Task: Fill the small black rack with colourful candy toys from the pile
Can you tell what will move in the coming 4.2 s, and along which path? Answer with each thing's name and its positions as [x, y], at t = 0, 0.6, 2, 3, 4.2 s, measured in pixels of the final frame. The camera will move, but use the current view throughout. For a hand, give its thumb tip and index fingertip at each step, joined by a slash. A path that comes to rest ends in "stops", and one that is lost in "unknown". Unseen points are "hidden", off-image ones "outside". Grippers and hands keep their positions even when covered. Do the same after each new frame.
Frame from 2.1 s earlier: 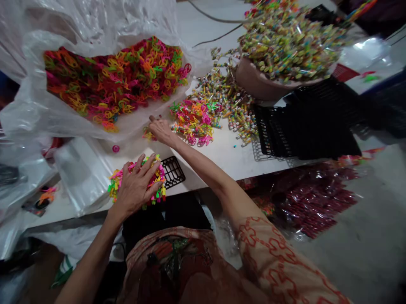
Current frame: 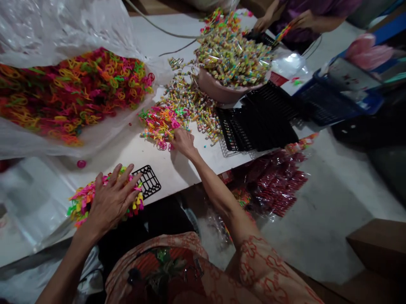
pink and yellow candy toy: [171, 135] [165, 169] [141, 173] hidden hidden
left hand: [134, 188]/[142, 175] [133, 187]/[137, 167] stops
right hand: [175, 136]/[173, 135] [169, 173]/[170, 171] [140, 176]/[134, 175] [154, 133]/[150, 135] [172, 148]/[170, 144]

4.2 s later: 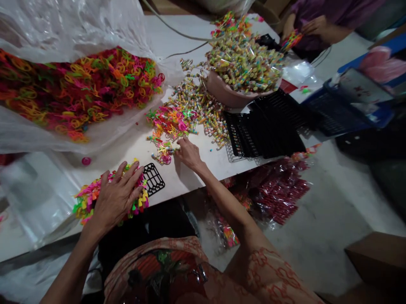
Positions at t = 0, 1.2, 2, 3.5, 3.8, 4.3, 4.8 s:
yellow and green candy toy: hidden [157, 171] [163, 154] [149, 172] [149, 172] [152, 173] [149, 171]
left hand: [140, 186]/[144, 168] [151, 178]/[157, 165] [157, 157]/[145, 150] [150, 161]/[139, 164] [152, 165]/[141, 169] [153, 165]/[143, 172] [152, 168]/[149, 176]
right hand: [178, 151]/[175, 147] [163, 174]/[164, 172] [177, 162]/[177, 159] [164, 175]/[155, 174] [163, 176]/[154, 175] [161, 174]/[155, 170] [157, 175]/[150, 153]

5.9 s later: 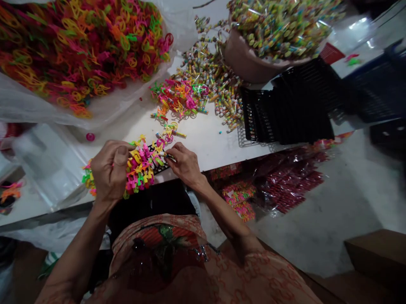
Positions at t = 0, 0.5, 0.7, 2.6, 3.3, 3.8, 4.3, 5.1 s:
yellow, pink and green candy toy: [171, 132] [171, 132] [171, 132] [164, 138] [169, 142] [169, 144] [162, 140] hidden
left hand: [133, 147]/[141, 154] [148, 164]/[154, 155] [149, 165]/[155, 154] unknown
right hand: [165, 157]/[162, 155] [164, 163]/[169, 162] [157, 165]/[159, 166] [161, 153]/[170, 149] [164, 152]/[164, 151] [166, 148]/[163, 148] [155, 152]/[160, 153] [158, 140]/[153, 137]

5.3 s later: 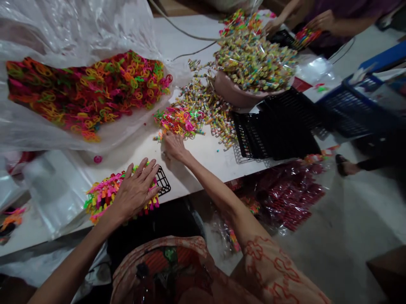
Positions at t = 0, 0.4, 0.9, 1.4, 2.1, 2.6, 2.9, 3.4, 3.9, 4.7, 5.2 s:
orange candy toy: [162, 135] [169, 149] stops
pink and lime candy toy: hidden hidden [195, 141] [181, 164] [167, 186] [168, 188] [170, 183] [159, 187] hidden hidden hidden
yellow and red candy toy: hidden hidden hidden [183, 149] [183, 149] [183, 149] [183, 149] [183, 149] [185, 145] [173, 158] [169, 165]
left hand: [158, 184]/[160, 166] [158, 185]/[160, 166] [158, 185]/[160, 166] [157, 183]/[162, 164] [157, 184]/[161, 163] [157, 184]/[161, 163] [158, 184]/[161, 164] [160, 186]/[160, 162] [159, 185]/[161, 164] [159, 183]/[160, 163] [163, 165]/[164, 164]
right hand: [169, 140]/[164, 139] [173, 154]/[171, 147] [204, 148]/[202, 148] [181, 177]/[185, 173] [161, 187]/[164, 191] [162, 188]/[164, 192] [161, 187]/[163, 190] [163, 191]/[160, 189] [192, 142]/[187, 143] [168, 163]/[171, 163] [165, 175]/[165, 171]

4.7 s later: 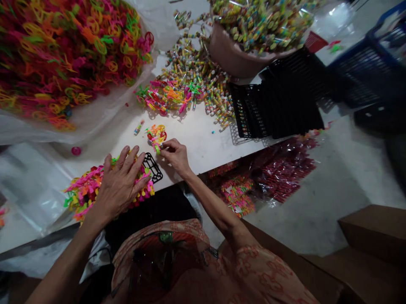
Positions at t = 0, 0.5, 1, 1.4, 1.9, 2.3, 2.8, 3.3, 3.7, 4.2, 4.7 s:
yellow and red candy toy: [159, 145] [148, 158] [151, 151] hidden hidden hidden hidden hidden hidden hidden hidden
pink candy toy: hidden hidden hidden hidden [161, 130] [160, 135] [160, 135] [160, 135] [160, 135] [157, 135] [154, 149]
green candy toy: hidden [195, 90] [195, 90] [195, 90] [195, 90] [192, 91] [166, 151] [161, 170] [162, 169] hidden hidden
left hand: [146, 175]/[146, 152] [143, 156]/[147, 154] [149, 171]/[149, 150] [153, 174]/[154, 152] [152, 171]/[154, 150] [151, 170]/[153, 151] [151, 170]/[153, 148] [151, 170]/[152, 149] [152, 171]/[153, 148] [149, 170]/[155, 154] [145, 175]/[151, 164]
right hand: [156, 151]/[159, 151] [151, 167]/[151, 161] [148, 158]/[146, 158] [155, 148]/[153, 148] [178, 123]/[175, 121] [193, 104]/[189, 103] [170, 161]/[170, 157] [156, 174]/[160, 175] [157, 175]/[157, 176] [170, 133]/[166, 135] [156, 158]/[157, 157]

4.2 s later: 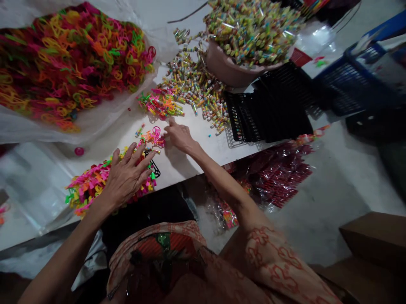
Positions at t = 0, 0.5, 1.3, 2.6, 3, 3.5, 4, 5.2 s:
pink candy toy: [157, 137] [154, 149] [149, 150] hidden hidden hidden hidden hidden
green and pink candy toy: hidden hidden hidden [183, 127] [168, 156] [162, 157] [158, 163] hidden
left hand: [149, 168]/[155, 154] [145, 174]/[151, 164] [146, 173]/[148, 151] [146, 166]/[149, 148] [147, 165]/[150, 146] [147, 165]/[150, 147] [148, 163]/[154, 159] [73, 187]/[82, 173]
right hand: [169, 135]/[165, 137] [156, 159]/[157, 158] [148, 159]/[152, 160] [181, 130]/[180, 132] [166, 168]/[169, 166] [160, 165]/[166, 164] [162, 165]/[163, 162] [157, 171]/[152, 158]

